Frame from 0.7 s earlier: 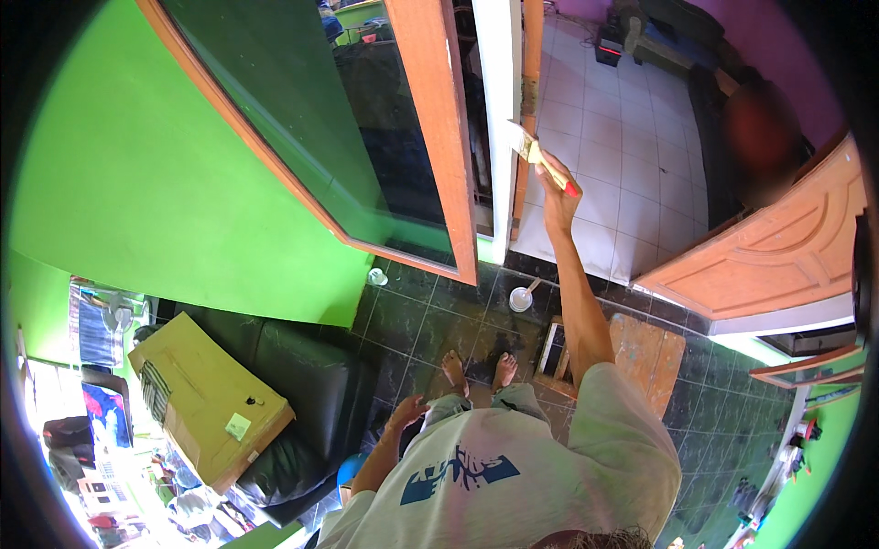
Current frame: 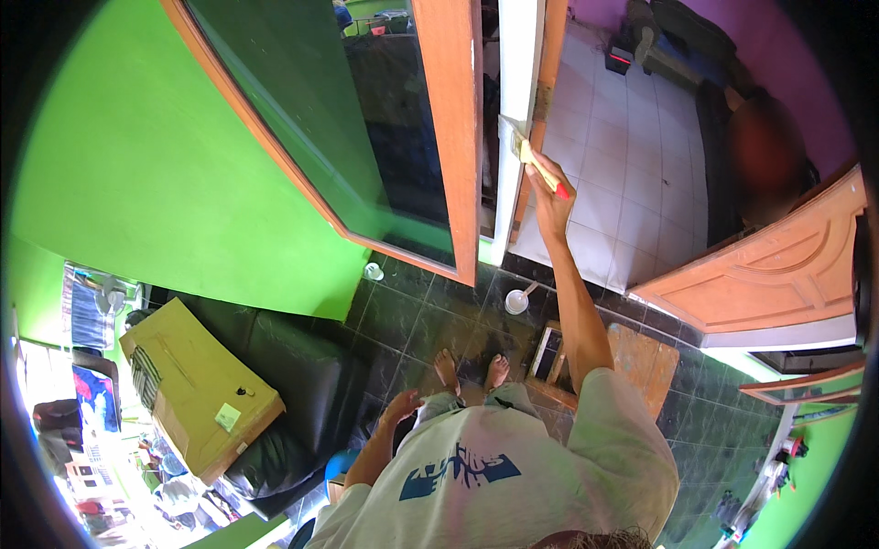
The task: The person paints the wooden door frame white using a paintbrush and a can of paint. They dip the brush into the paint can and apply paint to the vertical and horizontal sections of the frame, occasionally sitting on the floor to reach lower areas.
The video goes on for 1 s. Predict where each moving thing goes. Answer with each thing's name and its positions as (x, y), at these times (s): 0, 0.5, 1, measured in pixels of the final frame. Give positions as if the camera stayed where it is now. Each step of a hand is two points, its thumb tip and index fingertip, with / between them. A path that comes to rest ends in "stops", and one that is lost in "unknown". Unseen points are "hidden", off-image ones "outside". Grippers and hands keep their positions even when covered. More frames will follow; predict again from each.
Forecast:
paintbrush with red-tipped wooden handle: (536, 161) (532, 173) (541, 107)
right hand: (531, 169)/(537, 154) (530, 184)/(530, 169) (544, 124)/(531, 99)

